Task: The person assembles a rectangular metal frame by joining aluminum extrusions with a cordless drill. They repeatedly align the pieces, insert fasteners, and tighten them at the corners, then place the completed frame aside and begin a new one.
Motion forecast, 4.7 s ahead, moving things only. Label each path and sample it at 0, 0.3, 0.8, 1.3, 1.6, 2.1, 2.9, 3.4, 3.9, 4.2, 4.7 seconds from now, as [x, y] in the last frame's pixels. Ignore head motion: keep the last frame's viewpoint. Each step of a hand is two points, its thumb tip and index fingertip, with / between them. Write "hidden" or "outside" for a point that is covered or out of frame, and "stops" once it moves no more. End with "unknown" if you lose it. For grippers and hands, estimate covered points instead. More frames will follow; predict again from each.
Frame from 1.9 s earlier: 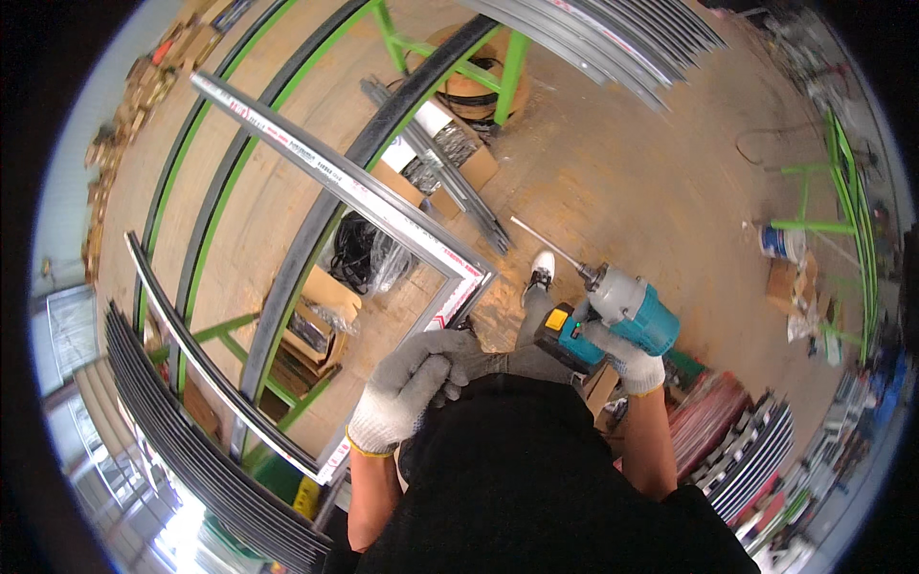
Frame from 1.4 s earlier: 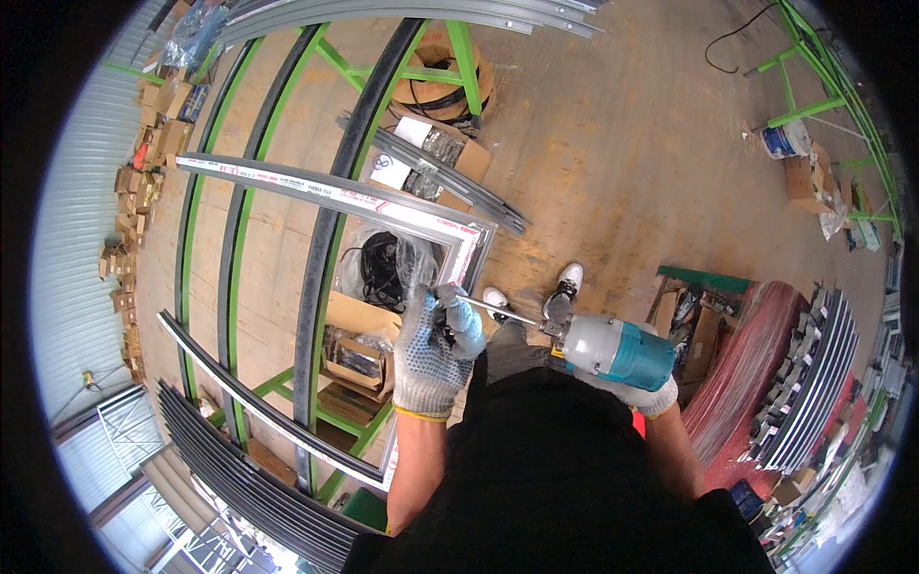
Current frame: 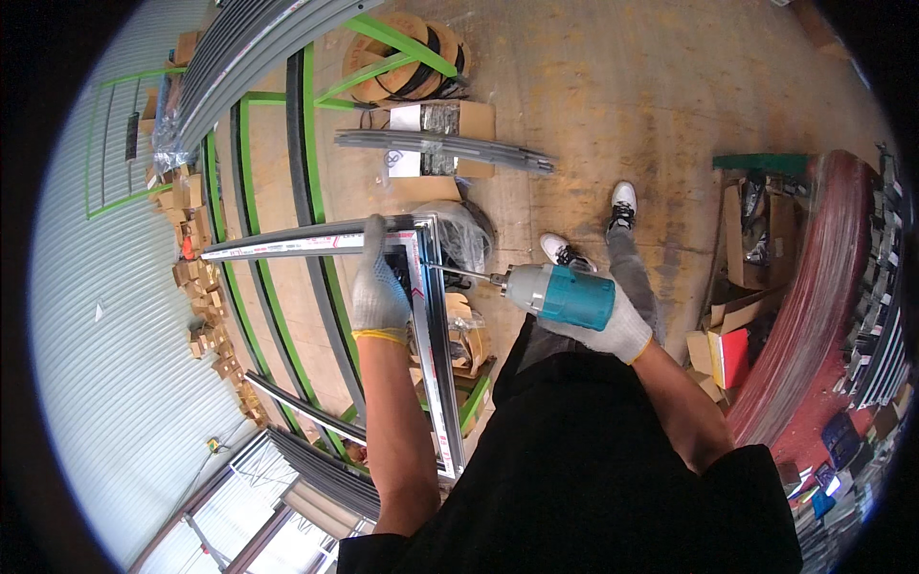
teal cordless drill: [560, 296] [551, 307] [557, 294] [561, 288] [575, 286] [603, 284] [606, 288] [607, 286] [602, 285] [614, 281] [683, 248]
three-sided aluminum frame: [435, 352] [438, 353] [438, 348] [432, 342] [422, 332] [410, 313] [407, 308] [413, 310] [408, 311] [402, 315] [399, 331]
left hand: [374, 222]/[402, 221] [389, 221]/[403, 218] [393, 219]/[403, 220] [393, 216]/[403, 218] [401, 217]/[409, 227] [385, 229]/[405, 219] [414, 220]/[425, 222] [419, 229]/[423, 232] [413, 230]/[420, 233] [393, 237]/[415, 235] [369, 306]/[388, 302]
right hand: [543, 326]/[544, 298] [537, 330]/[537, 300] [539, 318]/[537, 281] [549, 307]/[542, 275] [556, 302]/[547, 263] [580, 297]/[570, 263] [583, 301]/[574, 269] [587, 302]/[571, 275] [578, 283]/[565, 262] [598, 274]/[585, 258] [659, 278]/[654, 253]

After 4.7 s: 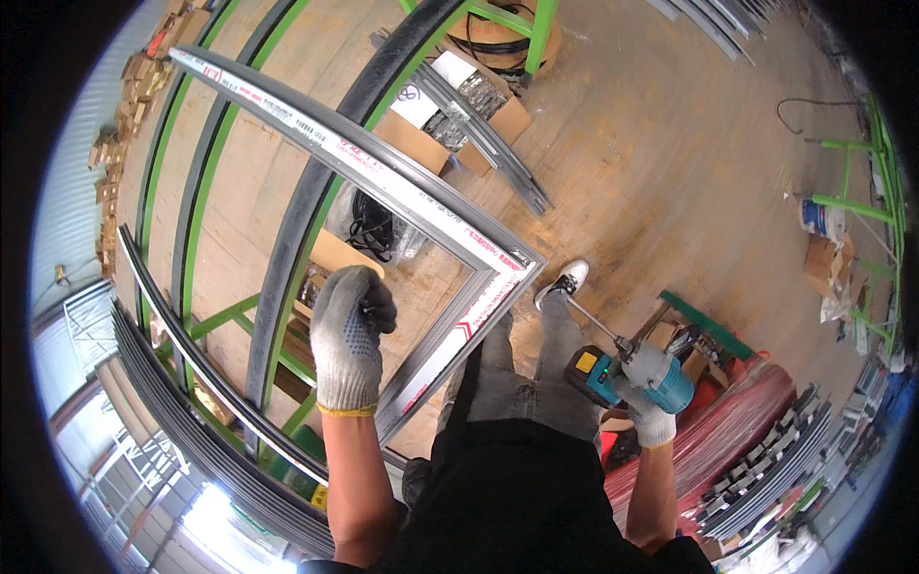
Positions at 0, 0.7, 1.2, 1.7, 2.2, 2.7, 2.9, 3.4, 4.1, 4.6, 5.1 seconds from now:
teal cordless drill: [649, 376] [655, 195] [614, 161] [583, 147] [593, 127] [628, 117] [643, 141] [645, 261] [672, 391] [646, 420] [598, 444]
three-sided aluminum frame: [442, 359] [442, 359] [403, 373] [402, 389] [395, 402] [408, 398] [408, 398] [405, 400] [473, 338] [506, 344] [506, 344]
left hand: [353, 270]/[375, 276] [505, 341]/[519, 332] [495, 315]/[496, 309] [490, 313]/[498, 313] [494, 295]/[493, 291] [439, 423]/[465, 414] [373, 490]/[390, 485] [327, 459]/[353, 463] [425, 420]/[440, 421] [450, 418]/[459, 407] [435, 460]/[446, 443]
right hand: [615, 385]/[624, 365] [644, 244]/[620, 200] [621, 207]/[584, 179] [598, 186]/[557, 173] [600, 170]/[568, 150] [630, 149]/[607, 123] [638, 168]/[624, 144] [620, 275]/[619, 252] [645, 392]/[655, 377] [615, 427]/[630, 406] [564, 456]/[578, 428]

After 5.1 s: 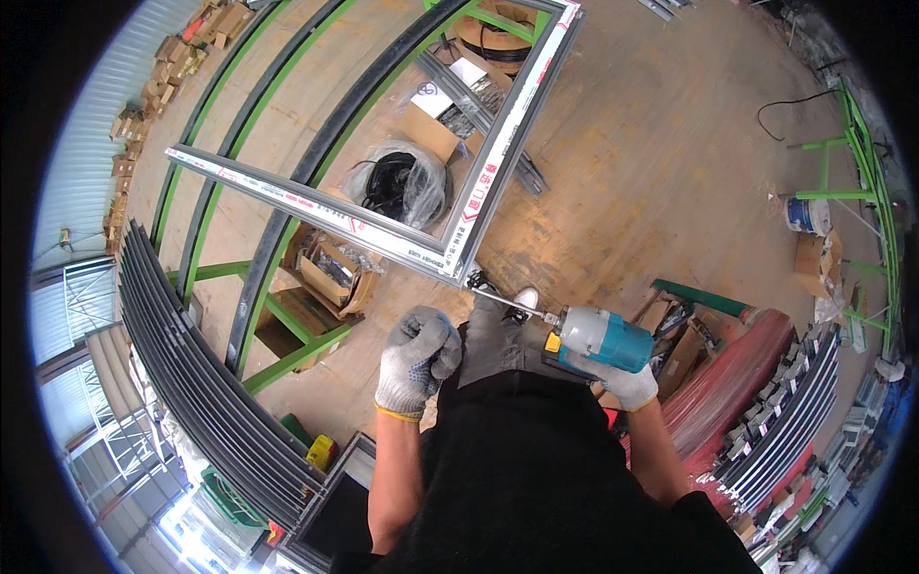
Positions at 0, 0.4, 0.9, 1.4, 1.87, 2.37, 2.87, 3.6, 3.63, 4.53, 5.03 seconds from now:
teal cordless drill: [603, 340] [588, 349] [582, 352] [564, 307] [556, 299] [555, 294] [613, 291] [610, 362] [604, 368] [440, 409] [467, 400]
left hand: [434, 326]/[447, 317] [434, 320]/[441, 307] [442, 335]/[446, 325] [405, 251]/[438, 269] [417, 249]/[442, 274] [415, 251]/[440, 277] [424, 238]/[447, 261] [400, 241]/[419, 250] [392, 233]/[411, 246] [404, 237]/[403, 250] [460, 167]/[440, 166]
right hand: [568, 358]/[580, 322] [562, 372]/[566, 339] [572, 369]/[569, 332] [536, 329]/[548, 288] [528, 324]/[539, 278] [532, 319]/[539, 275] [584, 304]/[598, 272] [577, 353]/[594, 338] [571, 358]/[589, 344] [420, 398]/[451, 384] [434, 379]/[456, 375]

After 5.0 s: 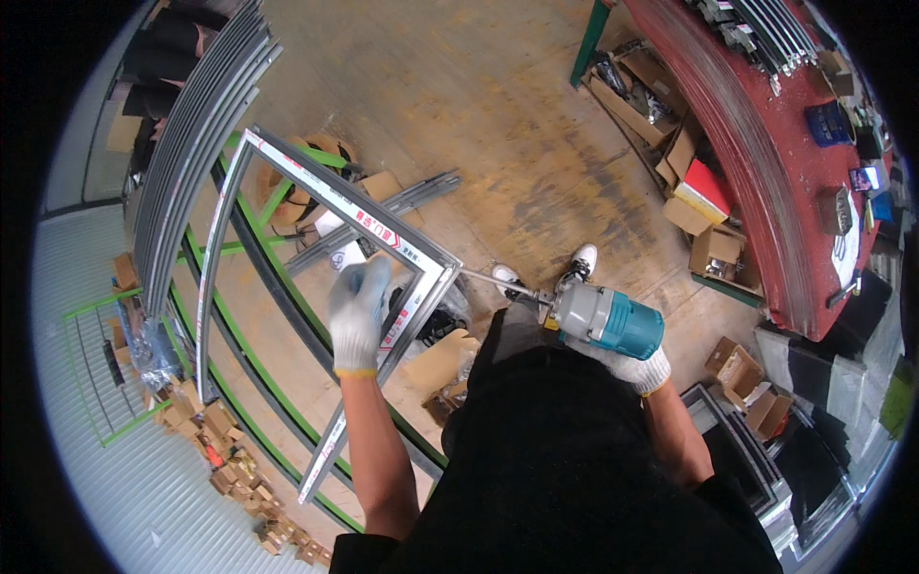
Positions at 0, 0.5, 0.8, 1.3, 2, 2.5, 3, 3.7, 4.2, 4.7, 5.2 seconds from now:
teal cordless drill: [606, 319] [558, 327] [519, 333] [513, 336] [521, 317] [527, 325] [576, 351] [564, 356] [606, 353] [567, 259] [527, 256]
three-sided aluminum frame: [349, 205] [342, 177] [346, 166] [347, 166] [346, 172] [347, 169] [382, 173] [377, 173] [346, 211] [350, 239] [344, 239]
left hand: [380, 261]/[380, 276] [414, 206]/[417, 212] [415, 190]/[418, 197] [417, 193]/[418, 196] [418, 200]/[419, 207] [428, 203]/[430, 213] [417, 198]/[436, 200] [459, 206]/[459, 217] [418, 252]/[411, 257] [405, 389]/[428, 403] [419, 342]/[434, 332]
right hand: [575, 343]/[576, 321] [544, 328]/[537, 305] [514, 337]/[513, 309] [514, 328]/[513, 301] [511, 318]/[512, 302] [515, 329]/[510, 296] [558, 358]/[563, 315] [550, 361]/[556, 319] [591, 358]/[592, 338] [565, 299]/[546, 266] [539, 291]/[529, 274]

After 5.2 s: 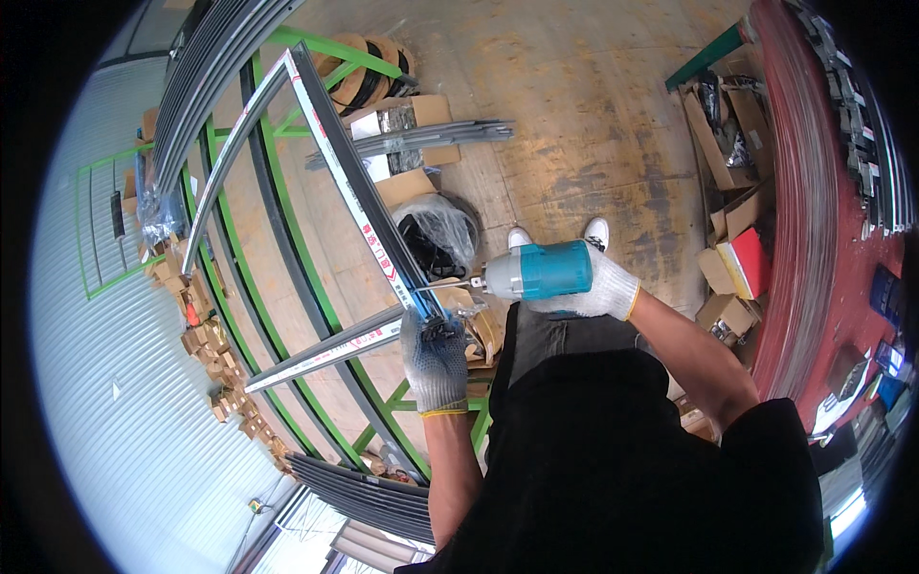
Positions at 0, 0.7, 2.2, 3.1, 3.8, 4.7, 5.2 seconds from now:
teal cordless drill: [538, 271] [498, 272] [878, 308] [883, 303] stops
three-sided aluminum frame: [356, 189] [346, 208] hidden hidden [366, 204] [424, 302] [216, 466]
left hand: [402, 313]/[420, 306] [384, 337]/[397, 336] [516, 226]/[510, 217] [505, 228]/[496, 218] [409, 287]/[408, 280] [371, 415]/[368, 420] [141, 350]/[134, 345]
right hand: [536, 307]/[534, 286] [496, 276]/[482, 253] [876, 287]/[883, 291] [726, 197]/[726, 184] [370, 172]/[375, 160] [345, 148]/[377, 104] [495, 151]/[486, 140]

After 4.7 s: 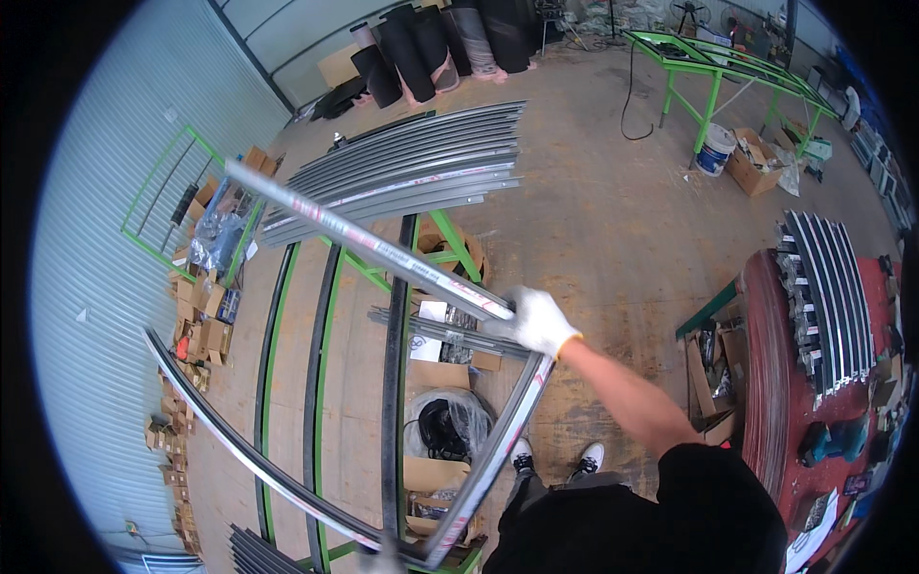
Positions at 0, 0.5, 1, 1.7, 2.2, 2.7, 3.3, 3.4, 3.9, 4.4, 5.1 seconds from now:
three-sided aluminum frame: [495, 452] [244, 486] [601, 483] [542, 271] [536, 263] [536, 263] [536, 263] [536, 263] [536, 263] [536, 263] [295, 374]
short aluminum extrusion with corner connectors: [807, 309] [807, 309] [807, 309] [807, 309] [807, 309] [807, 299] [793, 292] [794, 291] [791, 298] [780, 290] [608, 407]
left hand: [385, 531]/[373, 536] [188, 336]/[184, 325] unknown
right hand: [486, 330]/[508, 310] [589, 367]/[580, 360] [566, 461]/[564, 454] [496, 468]/[497, 465] [614, 457]/[617, 448] [809, 318]/[814, 316] [799, 304]/[802, 303] [796, 302]/[802, 302] [793, 301]/[802, 296] [787, 291]/[789, 286] [650, 383]/[622, 375]

